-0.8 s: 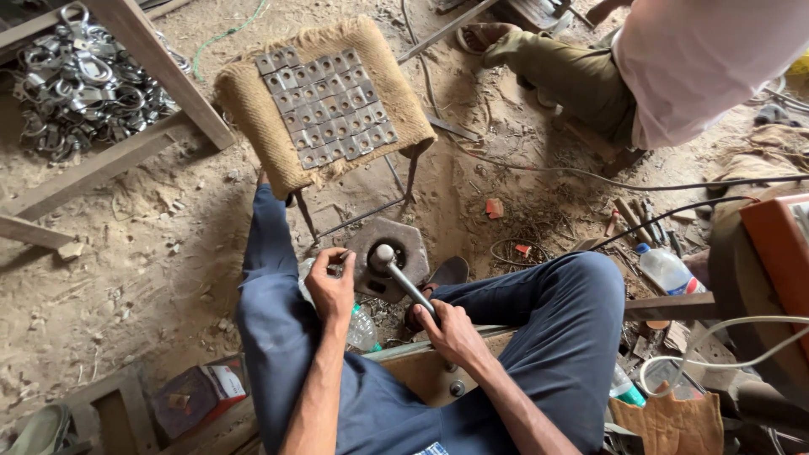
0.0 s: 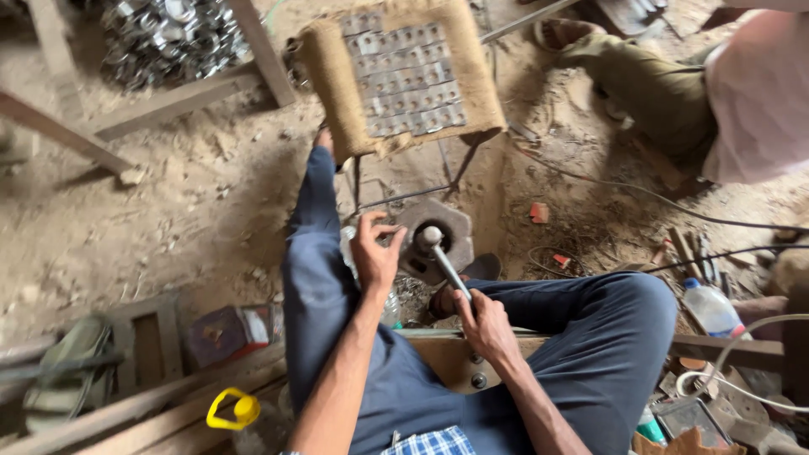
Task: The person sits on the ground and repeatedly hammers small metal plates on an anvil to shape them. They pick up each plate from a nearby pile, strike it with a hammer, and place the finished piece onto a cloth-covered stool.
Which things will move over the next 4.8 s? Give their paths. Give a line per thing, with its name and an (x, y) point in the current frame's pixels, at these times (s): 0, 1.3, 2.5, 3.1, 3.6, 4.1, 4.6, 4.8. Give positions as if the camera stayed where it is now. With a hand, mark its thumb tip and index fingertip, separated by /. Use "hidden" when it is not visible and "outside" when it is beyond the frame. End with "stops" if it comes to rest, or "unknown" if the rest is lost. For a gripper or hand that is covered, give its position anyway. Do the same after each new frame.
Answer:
metal-handled hammer: (447, 267) (456, 267) (444, 270) (438, 271) (422, 290) (417, 297) stops
small metal plate with hole: (391, 231) (392, 235) (384, 219) (390, 67) (383, 14) (375, 21) stops
left hand: (405, 229)/(385, 215) (406, 229)/(391, 222) (374, 227)/(371, 219) (376, 77)/(368, 68) (370, 2)/outside (363, 8)/(368, 4) (367, 13)/(370, 10) (372, 20)/(369, 8)
right hand: (459, 293)/(462, 305) (466, 293)/(472, 302) (457, 294)/(457, 310) (452, 297)/(452, 307) (438, 321)/(442, 315) (431, 326)/(438, 320) stops

